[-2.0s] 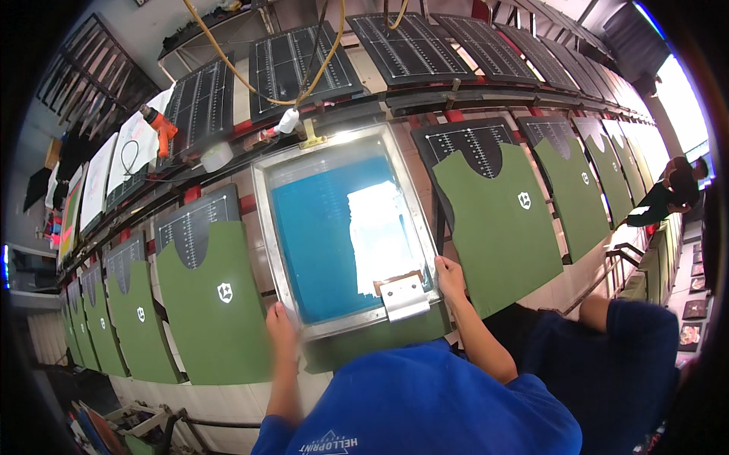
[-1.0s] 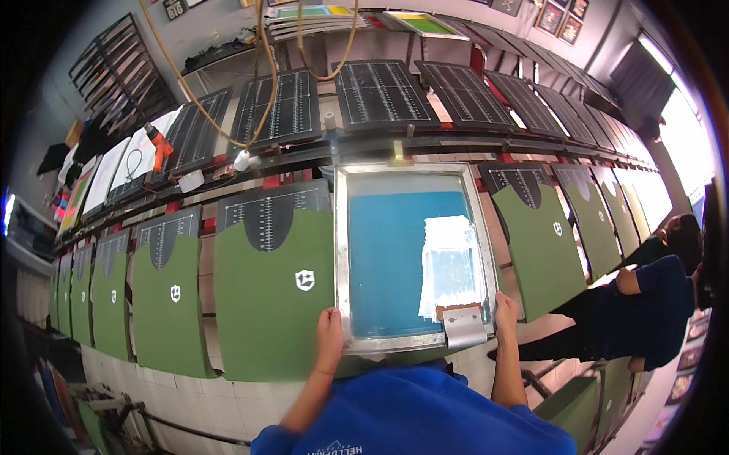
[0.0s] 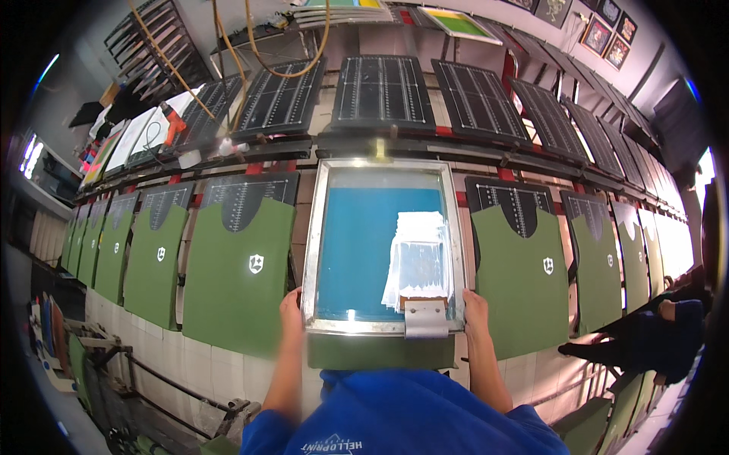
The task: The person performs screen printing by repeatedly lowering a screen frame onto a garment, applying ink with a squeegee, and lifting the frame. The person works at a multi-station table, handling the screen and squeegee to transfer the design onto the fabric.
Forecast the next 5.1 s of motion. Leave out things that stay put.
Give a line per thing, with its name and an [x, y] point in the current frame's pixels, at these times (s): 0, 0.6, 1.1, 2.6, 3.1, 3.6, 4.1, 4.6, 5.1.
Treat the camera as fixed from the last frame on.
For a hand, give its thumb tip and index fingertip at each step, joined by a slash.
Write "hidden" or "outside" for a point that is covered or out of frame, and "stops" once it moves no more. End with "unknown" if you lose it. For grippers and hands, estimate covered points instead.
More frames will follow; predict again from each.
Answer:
metal-handled squeegee: [425, 317] [425, 317] [425, 317] [423, 307] [423, 249] [420, 310] [425, 269] [416, 309] [558, 300]
left hand: [295, 292]/[306, 289] [296, 294]/[305, 293] [375, 330]/[380, 334] [417, 339]/[407, 342] [416, 258]/[421, 250] [410, 319]/[419, 306] [414, 280]/[421, 270] [390, 317]/[382, 303] [304, 288]/[304, 296]
right hand: [465, 290]/[457, 292] [465, 290]/[457, 294] [463, 286]/[460, 287] [434, 321]/[429, 305] [436, 255]/[427, 246] [432, 318]/[425, 304] [436, 278]/[429, 268] [438, 317]/[441, 298] [449, 289]/[445, 287]

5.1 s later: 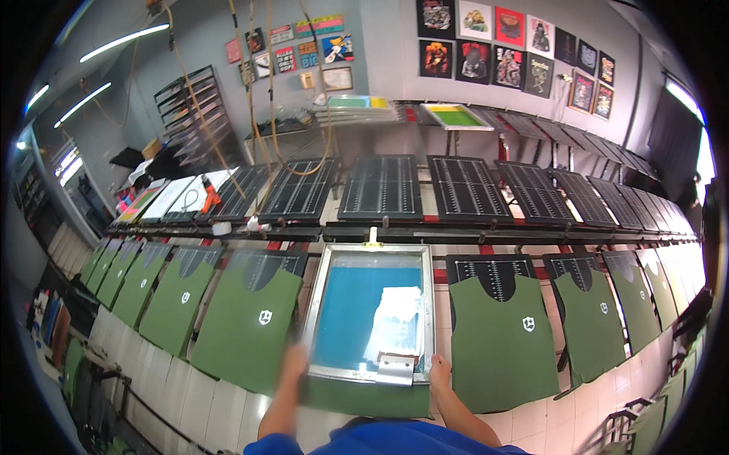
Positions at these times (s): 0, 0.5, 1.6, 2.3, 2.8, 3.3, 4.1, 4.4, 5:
aluminum screen printing frame with blue mesh: [372, 312] [379, 313] [500, 310] [491, 314] [495, 313] [496, 314] [493, 313] [502, 309] [502, 309]
metal-handled squeegee: [395, 367] [395, 367] [395, 367] [395, 367] [395, 367] [521, 358] [510, 352] [510, 363] [504, 366]
left hand: [303, 345]/[303, 354] [311, 352]/[309, 352] [445, 354]/[445, 366] [427, 363]/[426, 365] [437, 359]/[430, 360] [519, 378]/[522, 385] [521, 379]/[519, 390] [529, 357]/[529, 348] [527, 360]/[533, 344]
right hand: [433, 355]/[430, 355] [449, 354]/[444, 359] [553, 341]/[548, 343] [545, 350]/[540, 353] [547, 344]/[547, 343] [537, 364]/[534, 353] [535, 346]/[531, 340] [535, 355]/[531, 347] [537, 354]/[533, 348]

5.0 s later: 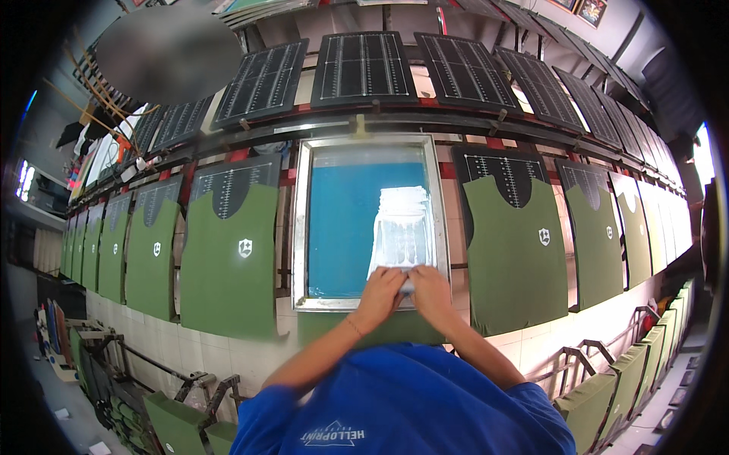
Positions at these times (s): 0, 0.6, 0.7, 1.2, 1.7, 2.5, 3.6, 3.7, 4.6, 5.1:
aluminum screen printing frame with blue mesh: [369, 221] [369, 221] [369, 221] [369, 221] [369, 222] [488, 228] [512, 219] [512, 217] [519, 220] [504, 219]
metal-handled squeegee: [407, 281] [406, 218] [409, 227] [401, 278] [502, 278] [502, 278] [502, 278] [502, 278] [512, 274] [519, 267]
left hand: [399, 294]/[406, 276] [399, 231]/[405, 217] [400, 238]/[406, 227] [399, 311]/[402, 289] [289, 273]/[289, 278] [411, 282]/[414, 292] [433, 270]/[442, 271] [432, 271]/[441, 271] [490, 276]/[486, 276] [532, 286]/[537, 293]
right hand: [418, 287]/[412, 278] [416, 225]/[411, 219] [416, 235]/[412, 227] [413, 308]/[407, 288] [442, 269]/[439, 269] [551, 273]/[544, 274] [558, 257]/[552, 258] [557, 257]/[552, 258] [551, 272]/[559, 257] [552, 280]/[549, 267]

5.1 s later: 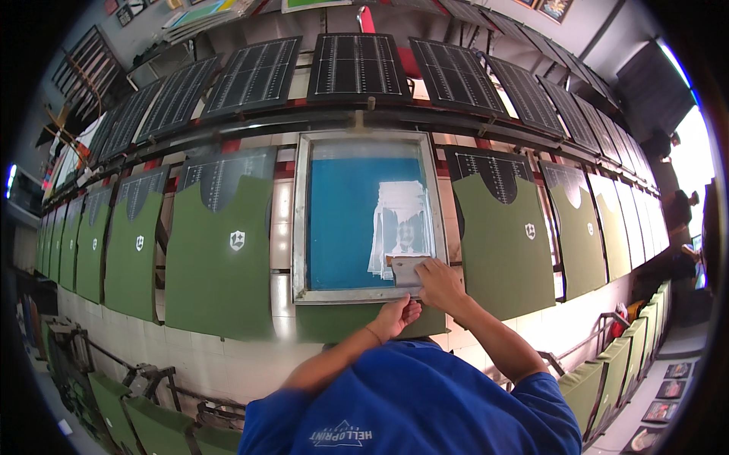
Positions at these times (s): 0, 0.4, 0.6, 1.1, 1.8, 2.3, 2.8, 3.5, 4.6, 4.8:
aluminum screen printing frame with blue mesh: [367, 216] [367, 216] [366, 215] [368, 214] [368, 214] [368, 214] [368, 214] [363, 214] [508, 222] [511, 217]
metal-handled squeegee: [410, 271] [402, 205] [400, 212] [400, 275] [402, 285] [402, 212] [400, 282] [534, 274] stops
left hand: [406, 293]/[414, 302] [404, 297]/[411, 306] [403, 296]/[410, 305] [398, 278]/[398, 269] [395, 293]/[405, 277] [395, 219]/[404, 207] [393, 304]/[403, 286] [282, 262]/[280, 267] [444, 270]/[437, 271] [451, 263]/[444, 266]
right hand: [423, 288]/[420, 272] [418, 212]/[413, 203] [415, 220]/[410, 211] [417, 276]/[412, 265] [420, 288]/[413, 275] [418, 216]/[411, 208] [418, 303]/[410, 282] [433, 266]/[429, 262] [551, 264]/[544, 265] [552, 258]/[545, 261]

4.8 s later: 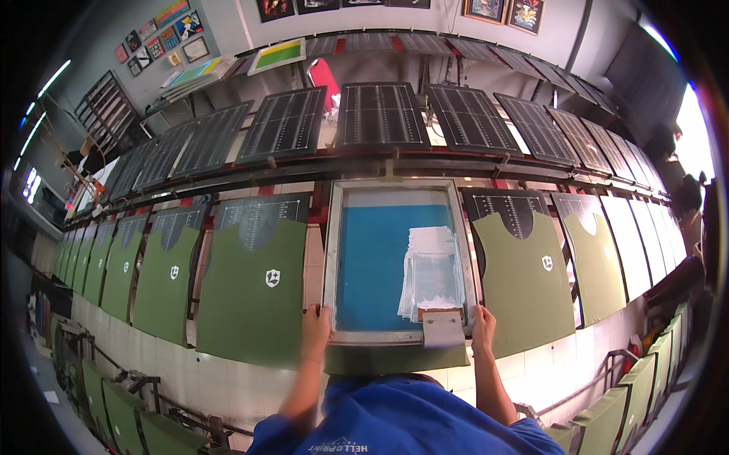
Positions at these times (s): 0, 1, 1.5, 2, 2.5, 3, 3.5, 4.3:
metal-handled squeegee: [442, 326] [442, 326] [442, 326] [442, 326] [430, 298] [427, 265] [426, 310] [427, 316]
left hand: [324, 308]/[323, 310] [311, 305]/[321, 306] [309, 312]/[316, 316] [353, 316]/[351, 316] [422, 333]/[427, 340] [426, 333]/[430, 342] [422, 317]/[424, 305] [423, 322]/[429, 308]
right hand: [477, 306]/[471, 309] [471, 301]/[466, 303] [467, 306]/[464, 308] [454, 309]/[464, 298] [441, 302]/[439, 296] [436, 271]/[432, 265] [439, 313]/[433, 304] [440, 316]/[435, 309]

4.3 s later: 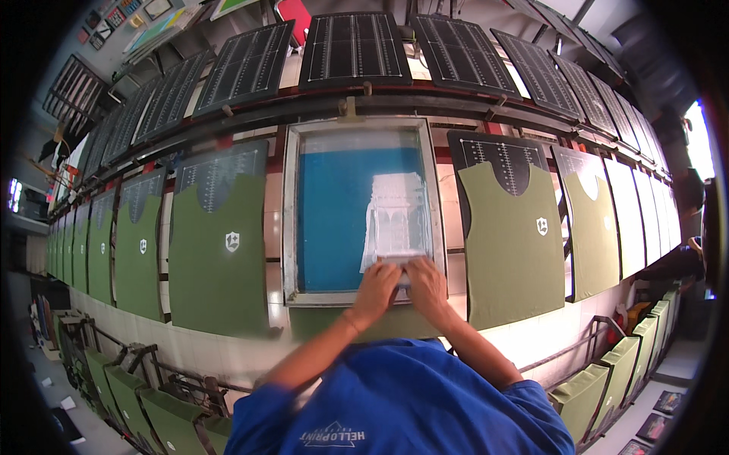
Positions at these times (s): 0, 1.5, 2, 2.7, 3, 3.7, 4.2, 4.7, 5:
aluminum screen printing frame with blue mesh: [360, 209] [365, 201] [381, 210] [514, 211] [512, 206] [506, 205] [505, 204] [513, 207] [511, 206]
metal-handled squeegee: [402, 274] [552, 265] [552, 265] [552, 265] [552, 265] [552, 265] [552, 265] [545, 260] [550, 234]
left hand: [395, 285]/[402, 270] [286, 252]/[287, 258] [303, 266]/[299, 270] [449, 255]/[444, 264] [449, 250]/[443, 259] [425, 257]/[429, 257] [437, 257]/[428, 258] [523, 280]/[525, 288] [519, 276]/[524, 284]
right hand: [415, 279]/[409, 271] [439, 253]/[435, 252] [469, 257]/[462, 258] [564, 254]/[556, 254] [561, 244]/[554, 248] [555, 246]/[548, 246] [552, 245]/[548, 244] [546, 274]/[546, 261] [552, 238]/[549, 233]

